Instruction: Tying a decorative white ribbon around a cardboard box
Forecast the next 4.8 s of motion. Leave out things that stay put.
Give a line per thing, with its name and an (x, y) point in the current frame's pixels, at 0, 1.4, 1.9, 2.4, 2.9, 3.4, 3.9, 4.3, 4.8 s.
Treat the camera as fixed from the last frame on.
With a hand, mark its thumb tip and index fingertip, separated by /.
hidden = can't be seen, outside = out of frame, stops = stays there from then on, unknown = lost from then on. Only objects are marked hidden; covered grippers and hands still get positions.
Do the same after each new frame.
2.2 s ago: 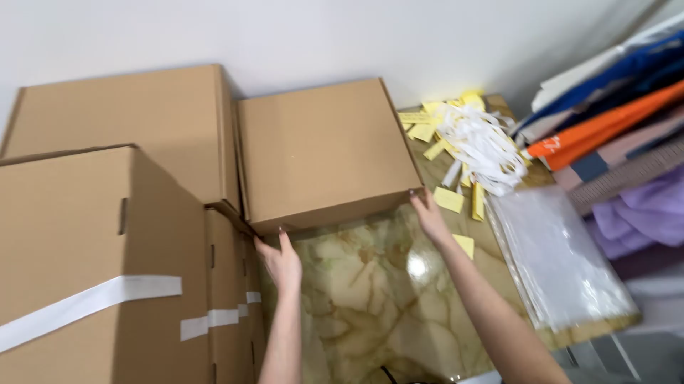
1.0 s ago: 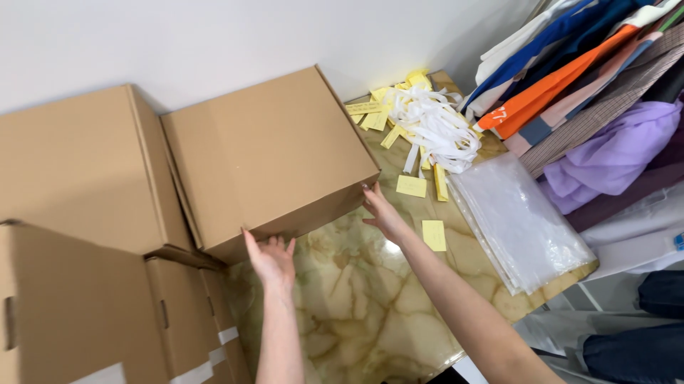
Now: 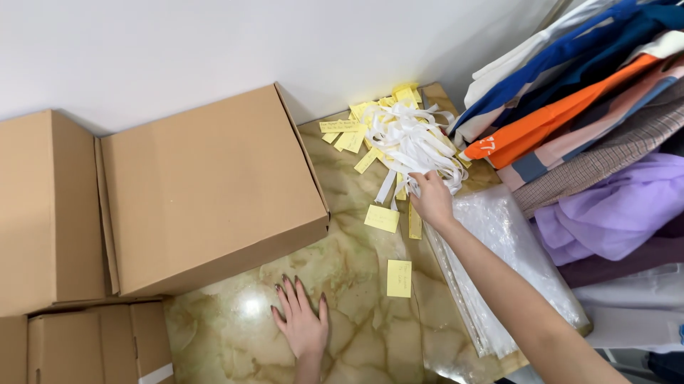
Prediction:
long white ribbon: (419, 176) (404, 307) (356, 292) (339, 321) (313, 296) (326, 285) (308, 317) (275, 310) (254, 320)
left hand: (322, 298)/(296, 280) (410, 280)/(419, 288) (346, 349)/(347, 370) outside (307, 341)/(286, 330) (337, 308)/(314, 268) (290, 319)/(291, 317) (219, 352)/(234, 345) outside
right hand: (413, 194)/(411, 174) outside (409, 244)/(409, 254) (359, 254)/(364, 261) (375, 248)/(372, 232) (330, 299)/(329, 296) (329, 312)/(325, 311) (339, 279)/(327, 238) (338, 278)/(325, 243)

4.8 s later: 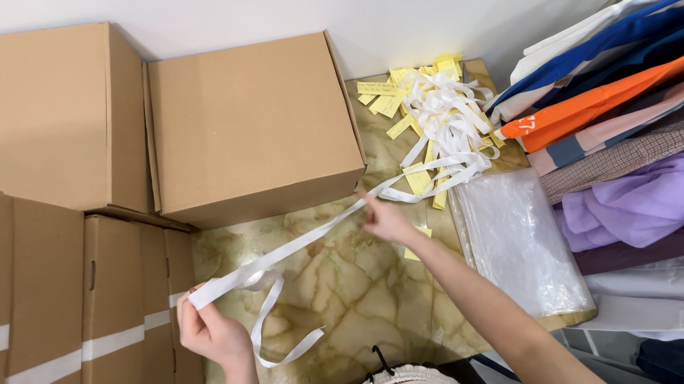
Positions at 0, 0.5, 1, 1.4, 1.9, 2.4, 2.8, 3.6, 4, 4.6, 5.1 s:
long white ribbon: (289, 249) (279, 274) (321, 285) (317, 280) (327, 267) (329, 264) (332, 262) (345, 254) (343, 254) (342, 251) (346, 248)
yellow paper note: (419, 241) (419, 241) (419, 241) (419, 241) (419, 241) (419, 241) (419, 241) (417, 246) (416, 248) (446, 125) (439, 125)
left hand: (198, 296)/(214, 286) (181, 298)/(210, 291) (308, 277)/(308, 257) (307, 278)/(302, 288) (305, 271)/(306, 286) (310, 269)/(311, 284) (317, 268)/(322, 271) (346, 266)/(349, 278) (340, 271)/(342, 283) stops
right hand: (365, 227)/(356, 193) (336, 254)/(334, 255) (295, 282)/(286, 281) (396, 227)/(401, 206) (421, 208)/(437, 210) (428, 211)/(437, 208) (413, 214)/(413, 219) (383, 242)/(380, 238) (410, 250)/(421, 238) (439, 123)/(463, 125) (415, 191)/(423, 192)

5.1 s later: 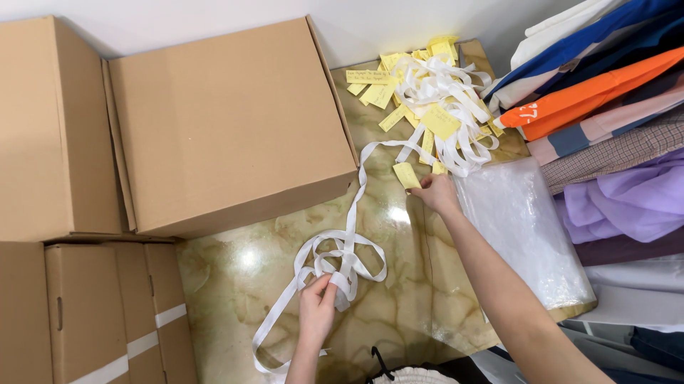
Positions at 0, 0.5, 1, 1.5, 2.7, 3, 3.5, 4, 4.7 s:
long white ribbon: (340, 261) (342, 259) (340, 261) (340, 261) (342, 264) (344, 262) (343, 261) (333, 269) (300, 260)
yellow paper note: (407, 176) (445, 128) (459, 128) (453, 132) (451, 138) (451, 138) (451, 138) (451, 138) hidden
folded yellow paper note: (439, 170) (439, 170) (439, 170) (439, 170) (439, 176) (447, 157) (470, 127) (457, 143) (457, 143)
orange pencil: hidden hidden hidden hidden (399, 175) (409, 163) (439, 116) (422, 127) (422, 127)
left hand: (334, 281)/(336, 295) (337, 279)/(337, 294) (336, 281)/(333, 296) (336, 280)/(327, 297) (335, 282)/(328, 299) (335, 281)/(328, 299) (332, 281)/(331, 297) (325, 291)/(331, 293) outside
right hand: (411, 191)/(420, 192) (431, 143)/(467, 128) (446, 141)/(458, 134) (449, 146)/(484, 120) (452, 166)/(450, 170) (463, 146)/(459, 149) (493, 118)/(493, 120) (358, 279)/(353, 248) (443, 221)/(440, 215)

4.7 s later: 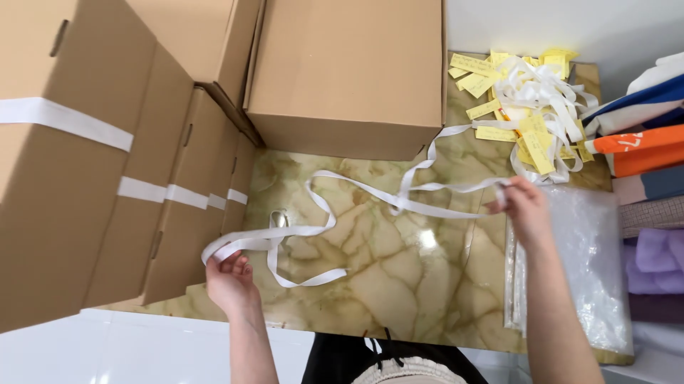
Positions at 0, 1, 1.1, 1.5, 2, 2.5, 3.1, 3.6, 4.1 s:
long white ribbon: (358, 187) (409, 235) (419, 253) (440, 247) (413, 227) (382, 207) (381, 216) (375, 214) (372, 210)
left hand: (210, 258)/(223, 259) (263, 244)/(264, 240) (258, 246)/(257, 248) (244, 250)/(250, 248) (269, 268)/(248, 246) (323, 249)/(311, 223) (313, 223)/(301, 201) (284, 231)/(268, 210) (336, 229)/(324, 209)
right hand: (505, 190)/(504, 183) (613, 275)/(620, 280) (677, 285)/(682, 290) outside (531, 252)/(549, 244) (443, 241)/(447, 231) (448, 237)/(444, 234) (448, 221)/(456, 207) (416, 234)/(427, 215)

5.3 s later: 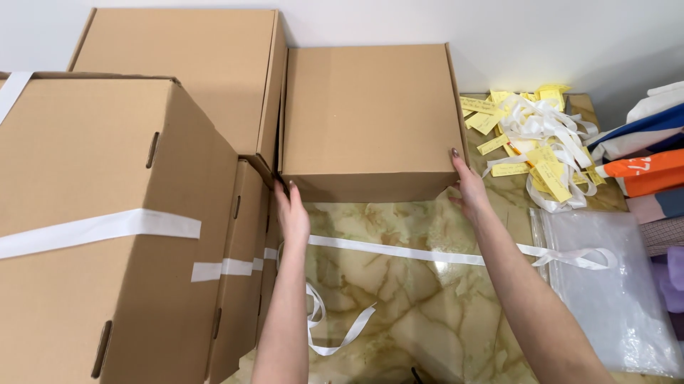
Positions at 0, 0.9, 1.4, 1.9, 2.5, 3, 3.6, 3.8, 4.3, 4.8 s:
brown cardboard box: (371, 112) (415, 164) (434, 200) (456, 311) (445, 286) (445, 292) (456, 296) stops
long white ribbon: (390, 251) (390, 251) (390, 251) (390, 251) (390, 251) (390, 251) (390, 251) (541, 256) (533, 267) (538, 259)
left hand: (291, 182)/(276, 180) (308, 217)/(298, 213) (343, 243)/(323, 239) (361, 358)/(345, 333) (333, 304)/(332, 292) (332, 281)/(331, 259) (313, 308)/(317, 283) (315, 308)/(317, 284) (317, 306)/(317, 283) (314, 298)/(319, 278)
right hand: (452, 148)/(460, 161) (505, 225)/(506, 219) (524, 247)/(524, 237) (552, 357)/(541, 341) (537, 315)/(528, 306) (535, 314)/(524, 307) (541, 291)/(533, 285) (523, 257)/(527, 268) (546, 267)/(542, 264) (582, 258)/(595, 248)

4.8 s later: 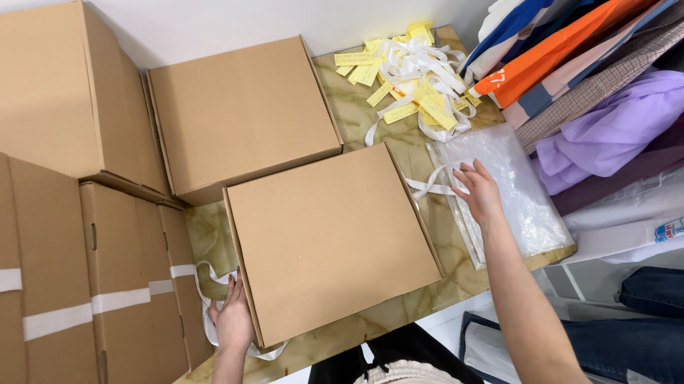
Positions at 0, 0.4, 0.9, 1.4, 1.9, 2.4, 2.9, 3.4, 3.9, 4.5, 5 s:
long white ribbon: (433, 188) (425, 193) (445, 190) (443, 188) (441, 189) (333, 230) (327, 220) (334, 219) (329, 209) (395, 200) (398, 199)
left hand: (245, 298)/(247, 277) (250, 295)/(250, 276) (243, 293)/(246, 274) (255, 292)/(252, 272) (293, 280)/(282, 260) (237, 288)/(227, 281) (241, 298)/(245, 304) (234, 304)/(246, 304) (220, 320)/(238, 288) (283, 222)/(285, 202) (306, 207)/(301, 184)
right hand: (465, 174)/(476, 162) (432, 198)/(434, 196) (473, 175)/(470, 184) (476, 172)/(492, 192) (470, 195)/(482, 207) (275, 300)/(244, 287) (230, 250)/(217, 208) (260, 296)/(244, 277) (400, 105)/(397, 129) (566, 82)/(574, 78) (527, 102)/(531, 108)

